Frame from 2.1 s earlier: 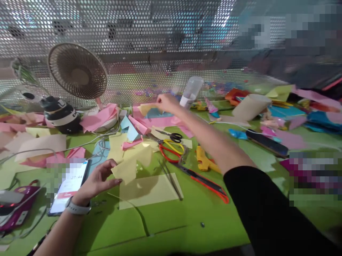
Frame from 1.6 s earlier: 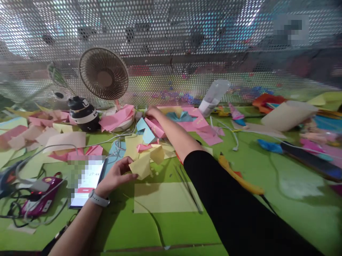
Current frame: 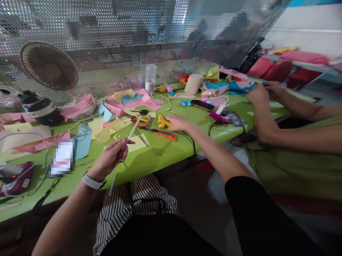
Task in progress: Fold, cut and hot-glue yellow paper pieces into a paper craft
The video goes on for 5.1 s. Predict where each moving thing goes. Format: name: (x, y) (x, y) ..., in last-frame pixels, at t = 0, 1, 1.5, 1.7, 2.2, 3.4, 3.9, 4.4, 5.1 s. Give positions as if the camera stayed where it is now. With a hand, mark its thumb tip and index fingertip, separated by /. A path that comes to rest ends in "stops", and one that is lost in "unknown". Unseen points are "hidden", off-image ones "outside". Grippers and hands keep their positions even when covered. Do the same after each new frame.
long translucent glue stick: (122, 149) (132, 165) (132, 167) (132, 169) (132, 169) (136, 161) (132, 166) (135, 168) (137, 167)
yellow hot glue gun: (163, 122) (151, 114) (151, 114) (150, 114) (150, 114) (150, 114) (150, 114) (148, 119) (146, 122)
left hand: (128, 139)/(132, 144) (144, 134)/(147, 143) (142, 134)/(145, 143) (142, 136)/(145, 144) (141, 136)/(144, 144) (142, 138)/(145, 148) stops
right hand: (171, 128)/(166, 122) (146, 119)/(152, 119) (146, 120)/(153, 118) (146, 120)/(153, 118) (146, 121)/(152, 119) (147, 121)/(153, 117) (146, 122)/(151, 117) (147, 126)/(149, 120) (144, 131)/(145, 124)

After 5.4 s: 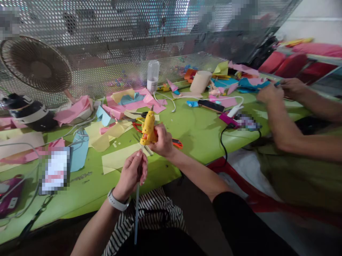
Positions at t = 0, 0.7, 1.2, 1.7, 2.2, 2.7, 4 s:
left hand: (144, 151)/(147, 161) (147, 152)/(152, 161) (144, 149)/(150, 157) (143, 147)/(150, 154) (145, 151)/(149, 155) (141, 153)/(147, 159) (148, 155)/(153, 160)

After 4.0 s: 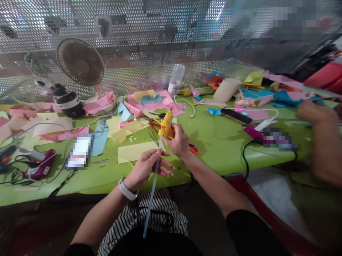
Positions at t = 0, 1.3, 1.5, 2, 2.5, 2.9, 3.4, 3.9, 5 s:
long translucent glue stick: (154, 183) (155, 185) (154, 186) (151, 185) (149, 185) (148, 185) (161, 174) hidden (193, 123)
yellow hot glue gun: (166, 124) (167, 134) (166, 134) (166, 135) (164, 139) (164, 136) (166, 124) hidden (164, 126)
left hand: (164, 150)/(168, 156) (161, 162)/(165, 170) (160, 161)/(166, 170) (155, 162)/(163, 172) (154, 160)/(158, 170) (155, 157)/(159, 168) (167, 148)/(171, 148) (155, 147)/(163, 146) (113, 132)/(113, 130)
right hand: (162, 133)/(169, 128) (168, 140)/(173, 134) (166, 141)/(172, 134) (166, 142)/(172, 133) (164, 144)/(170, 137) (164, 143)/(169, 134) (165, 133)/(168, 127) unknown

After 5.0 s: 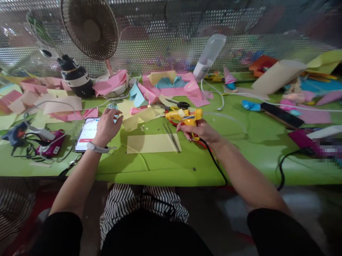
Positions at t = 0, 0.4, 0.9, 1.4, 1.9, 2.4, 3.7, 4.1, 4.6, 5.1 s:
long translucent glue stick: (227, 118) (224, 121) (193, 128) (187, 133) (187, 133) (187, 134) (186, 138) (187, 137) (225, 139) (235, 147)
yellow hot glue gun: (184, 117) (182, 118) (157, 124) (154, 130) (154, 130) (154, 131) (153, 133) (154, 132) (184, 117) (200, 118)
left hand: (122, 117)/(122, 115) (128, 129)/(126, 124) (137, 132)/(128, 128) (138, 135)/(131, 130) (139, 136)/(131, 131) (139, 136)/(132, 131) (139, 136)/(132, 132) (139, 136)/(132, 131) (133, 132)/(131, 128) (132, 129)/(129, 123)
right hand: (179, 127)/(181, 128) (176, 128)/(178, 128) (150, 136)/(158, 136) (149, 142)/(155, 145) (149, 143)/(150, 141) (149, 144)/(150, 141) (147, 142)/(149, 140) (148, 143)/(151, 143) (178, 123)/(181, 122) (205, 116)/(204, 116)

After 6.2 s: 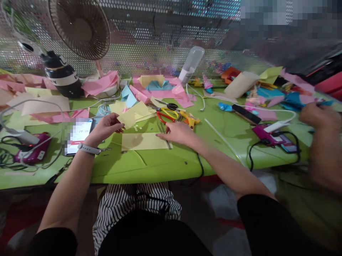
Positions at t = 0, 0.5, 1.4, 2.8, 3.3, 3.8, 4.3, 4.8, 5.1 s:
metal tweezers: (167, 141) (163, 140) (152, 125) (152, 125) (149, 129) (151, 125) (152, 115) (140, 127) (157, 105)
right hand: (161, 135)/(167, 133) (162, 138)/(160, 134) (154, 125)/(155, 128) (144, 127)/(143, 129) (143, 133)/(141, 132) (144, 127)/(143, 129) (148, 116)/(146, 120) (141, 133)/(137, 132) (154, 111)/(152, 114)

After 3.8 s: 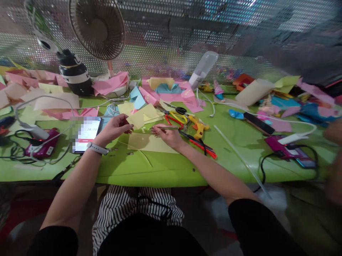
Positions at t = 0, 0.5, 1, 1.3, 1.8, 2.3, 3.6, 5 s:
folded yellow paper piece: (142, 116) (143, 119) (147, 121) (144, 117) (140, 111) (141, 111) (141, 111) (151, 123)
metal tweezers: (165, 128) (172, 119) (167, 137) (182, 114) (163, 126) (160, 127) (162, 126) (166, 150)
left hand: (135, 127)/(130, 123) (137, 129)/(132, 125) (139, 132)/(135, 126) (137, 127)/(132, 124) (134, 123)/(129, 118) (134, 124)/(130, 118) (134, 124)/(130, 120) (143, 135)/(140, 130)
right hand: (153, 129)/(150, 130) (158, 118)/(155, 122) (150, 135)/(146, 134) (165, 113)/(162, 116) (150, 129)/(149, 129) (149, 129)/(148, 131) (150, 126)/(149, 128) (152, 143)/(146, 141)

